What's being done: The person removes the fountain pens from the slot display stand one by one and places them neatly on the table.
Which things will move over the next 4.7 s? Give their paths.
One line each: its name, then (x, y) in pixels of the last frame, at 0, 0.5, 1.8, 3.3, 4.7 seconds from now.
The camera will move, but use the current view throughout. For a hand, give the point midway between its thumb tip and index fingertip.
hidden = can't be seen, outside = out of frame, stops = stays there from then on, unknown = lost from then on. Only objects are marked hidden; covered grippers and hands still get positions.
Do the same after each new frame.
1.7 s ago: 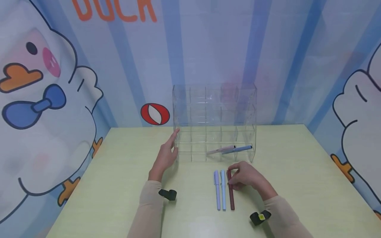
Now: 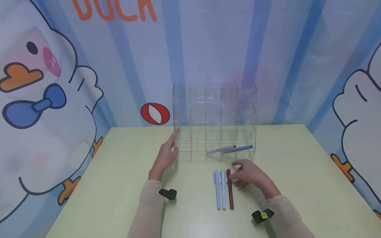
dark blue fountain pen: (238, 149) (238, 149) (238, 149) (237, 149) (248, 143)
right hand: (227, 167) (234, 157) (246, 144) (235, 145) (244, 138)

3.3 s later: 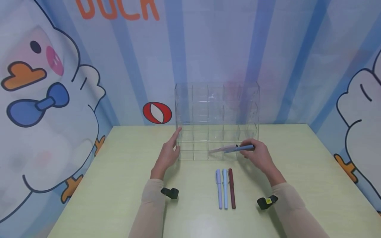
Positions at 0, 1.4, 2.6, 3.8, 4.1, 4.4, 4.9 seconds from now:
dark blue fountain pen: (239, 149) (250, 143) (266, 138) (266, 164) (265, 172) (264, 177) (258, 183)
right hand: (237, 145) (246, 137) (267, 128) (258, 147) (255, 153) (252, 157) (247, 164)

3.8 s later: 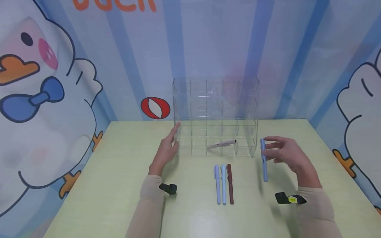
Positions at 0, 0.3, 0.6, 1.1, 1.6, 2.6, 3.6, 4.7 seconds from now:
dark blue fountain pen: (264, 160) (263, 168) (262, 173) (256, 179) (250, 182) (241, 185) (238, 185) (236, 184)
right hand: (257, 143) (254, 149) (251, 153) (246, 160) (240, 164) (232, 167) stops

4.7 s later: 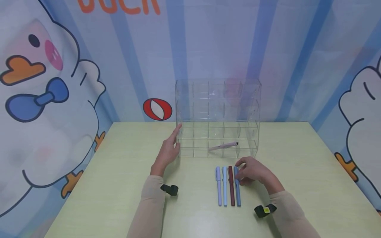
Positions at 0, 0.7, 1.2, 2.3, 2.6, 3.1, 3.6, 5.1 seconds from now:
pale pink fountain pen: (224, 146) (224, 146) (224, 146) (224, 146) (224, 146) (224, 146) (226, 144) (236, 140)
right hand: (232, 168) (241, 153) (237, 141) (224, 141) (222, 141) (222, 142) (227, 137) (238, 132)

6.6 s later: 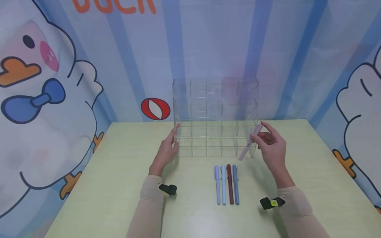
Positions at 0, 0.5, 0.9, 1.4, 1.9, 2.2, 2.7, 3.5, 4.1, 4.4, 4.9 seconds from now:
pale pink fountain pen: (251, 142) (255, 142) (256, 146) (257, 155) (261, 166) (261, 170) (259, 177) (248, 182) stops
right hand: (251, 128) (254, 126) (253, 129) (250, 138) (252, 148) (251, 153) (247, 159) (239, 165) (236, 166) stops

